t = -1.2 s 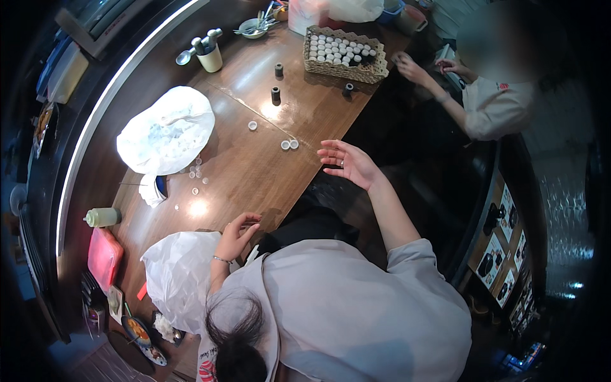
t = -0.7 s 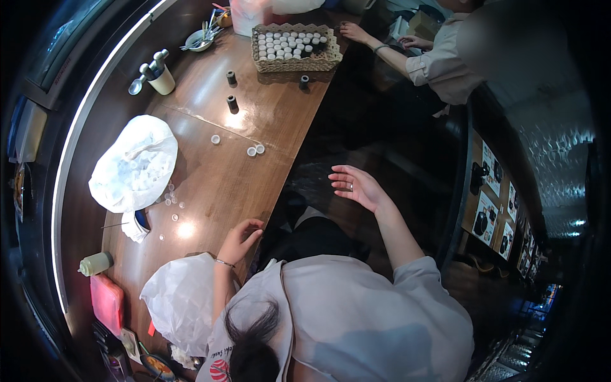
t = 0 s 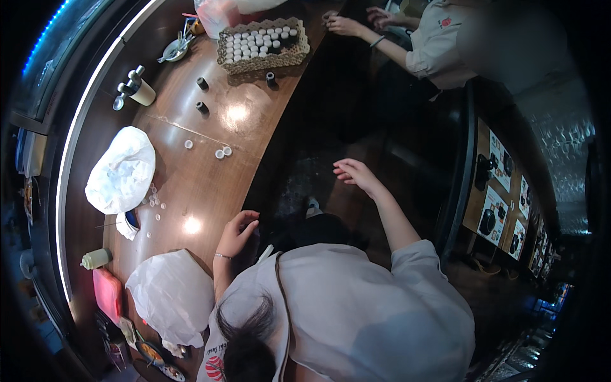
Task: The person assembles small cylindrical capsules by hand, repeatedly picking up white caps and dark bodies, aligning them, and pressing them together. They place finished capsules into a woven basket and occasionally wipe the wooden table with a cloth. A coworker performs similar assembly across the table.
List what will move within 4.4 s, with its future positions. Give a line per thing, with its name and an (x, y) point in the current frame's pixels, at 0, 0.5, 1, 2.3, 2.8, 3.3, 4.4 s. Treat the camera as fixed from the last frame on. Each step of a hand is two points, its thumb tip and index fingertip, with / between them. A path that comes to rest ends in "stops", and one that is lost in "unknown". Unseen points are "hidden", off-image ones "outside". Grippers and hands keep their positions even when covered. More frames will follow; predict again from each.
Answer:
left hand: (256, 224)/(257, 217) (280, 242)/(277, 235) (262, 273)/(259, 264) (295, 355)/(293, 352) (301, 373)/(303, 371) outside outside
right hand: (340, 165)/(334, 167) (385, 213)/(385, 214) (396, 199)/(395, 199) (348, 244)/(347, 244) (273, 303)/(276, 299) outside outside/(141, 381)

